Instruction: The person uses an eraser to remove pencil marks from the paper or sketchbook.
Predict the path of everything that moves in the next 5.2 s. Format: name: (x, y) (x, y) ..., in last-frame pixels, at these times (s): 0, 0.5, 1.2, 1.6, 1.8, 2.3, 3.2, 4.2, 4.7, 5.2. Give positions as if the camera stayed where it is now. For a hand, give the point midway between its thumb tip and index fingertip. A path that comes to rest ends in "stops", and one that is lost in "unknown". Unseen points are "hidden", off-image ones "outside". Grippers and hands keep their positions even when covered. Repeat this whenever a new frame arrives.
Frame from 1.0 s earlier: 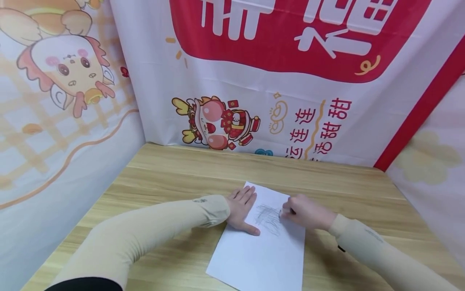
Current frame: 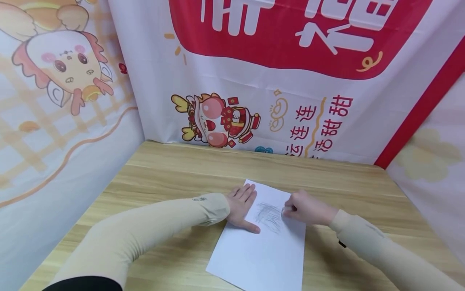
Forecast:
small white eraser: (283, 212) (284, 214) (281, 211) (280, 211) (282, 222) (278, 223) (280, 211) (284, 232) (279, 216) (276, 204)
right hand: (282, 218) (286, 219) (278, 213) (279, 212) (283, 220) (278, 227) (279, 216) (284, 231) (278, 220) (272, 208)

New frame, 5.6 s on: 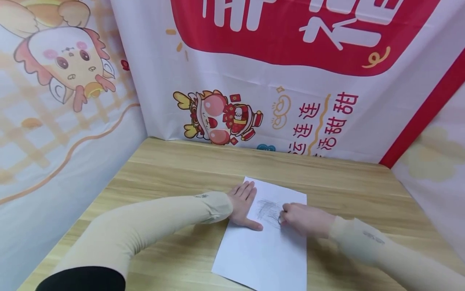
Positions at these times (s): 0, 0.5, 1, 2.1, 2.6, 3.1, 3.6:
small white eraser: (280, 220) (278, 199) (277, 209) (277, 202) (281, 208) (283, 221) (278, 211)
right hand: (279, 222) (275, 201) (273, 210) (273, 201) (277, 209) (277, 220) (276, 213)

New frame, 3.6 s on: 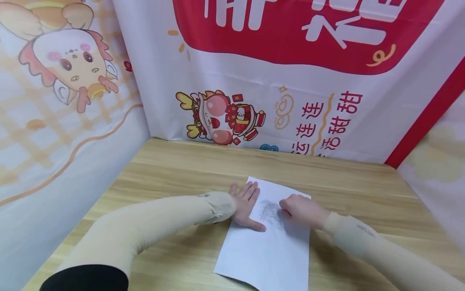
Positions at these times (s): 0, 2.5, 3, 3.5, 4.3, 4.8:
small white eraser: (281, 212) hidden (275, 198) (282, 199) (266, 200) (275, 197)

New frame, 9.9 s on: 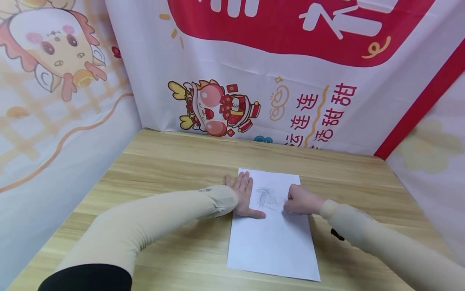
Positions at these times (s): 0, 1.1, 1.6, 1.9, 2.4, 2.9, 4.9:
small white eraser: (285, 211) (276, 209) (275, 209) (277, 206) (273, 206) hidden (286, 206)
right hand: (284, 206) (272, 209) stops

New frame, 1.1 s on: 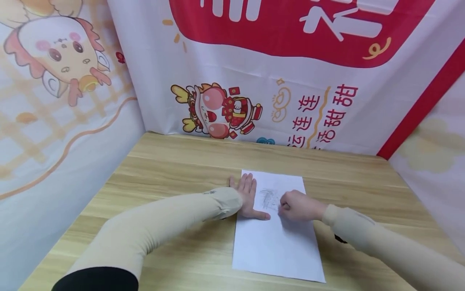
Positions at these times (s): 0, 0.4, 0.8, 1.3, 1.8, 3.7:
small white eraser: (280, 210) (279, 210) (281, 207) (276, 207) hidden (289, 207)

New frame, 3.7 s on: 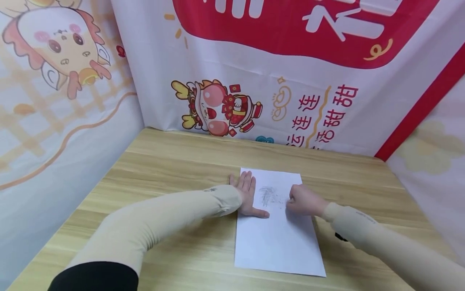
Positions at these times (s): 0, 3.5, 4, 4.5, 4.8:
small white eraser: (288, 205) (278, 197) (269, 204) (273, 205) (279, 199)
right hand: (286, 204) (275, 201) (272, 203) (273, 206) (275, 201)

